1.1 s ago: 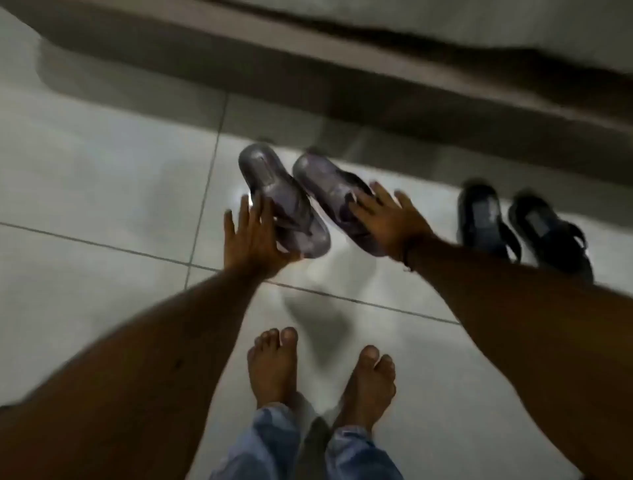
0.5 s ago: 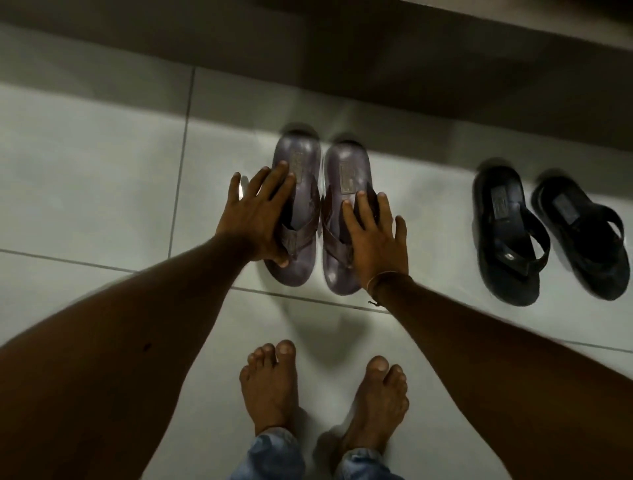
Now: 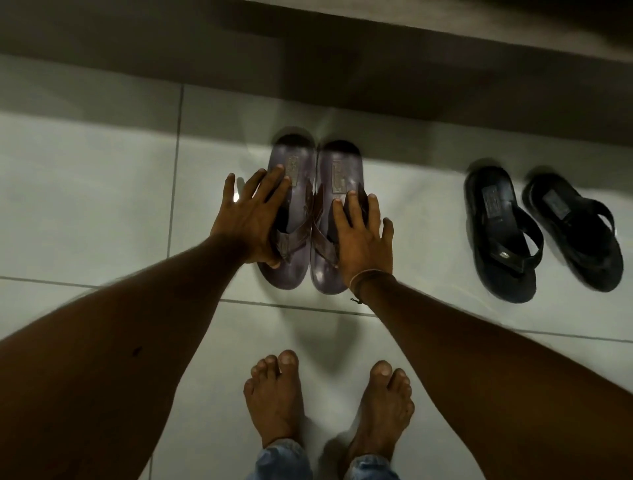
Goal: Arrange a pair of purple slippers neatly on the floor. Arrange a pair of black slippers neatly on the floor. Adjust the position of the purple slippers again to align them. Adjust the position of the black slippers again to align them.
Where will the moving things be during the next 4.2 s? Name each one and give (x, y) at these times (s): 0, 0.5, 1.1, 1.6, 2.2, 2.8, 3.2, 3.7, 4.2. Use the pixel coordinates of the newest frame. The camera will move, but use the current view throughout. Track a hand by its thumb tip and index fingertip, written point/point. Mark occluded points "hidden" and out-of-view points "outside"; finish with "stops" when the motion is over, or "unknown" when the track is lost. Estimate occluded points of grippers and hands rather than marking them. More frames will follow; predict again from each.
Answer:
purple flip-flop slipper: (289, 211) (286, 209) (286, 209) (286, 209) (286, 209) (290, 211) (289, 222) (286, 231) (284, 227)
purple flip-flop slipper: (337, 216) (340, 210) (340, 210) (340, 210) (340, 210) (338, 216) (335, 224) (334, 231) (333, 225)
black flip-flop slipper: (501, 234) (501, 234) (515, 230) (536, 228) (531, 225) stops
left hand: (284, 265)/(285, 175) (397, 320)/(406, 214) (534, 291)/(520, 205) (532, 285)/(558, 202) (454, 316)/(443, 213) (287, 278)/(289, 182) (284, 287)/(286, 196) (284, 295)/(285, 202) (439, 297)/(449, 200)
right hand: (330, 255)/(342, 200) (509, 321)/(500, 252) (605, 246)/(592, 202) (575, 280)/(601, 216) (504, 311)/(520, 230) (339, 271)/(339, 198) (337, 281)/(336, 207) (335, 288)/(335, 213) (536, 324)/(562, 241)

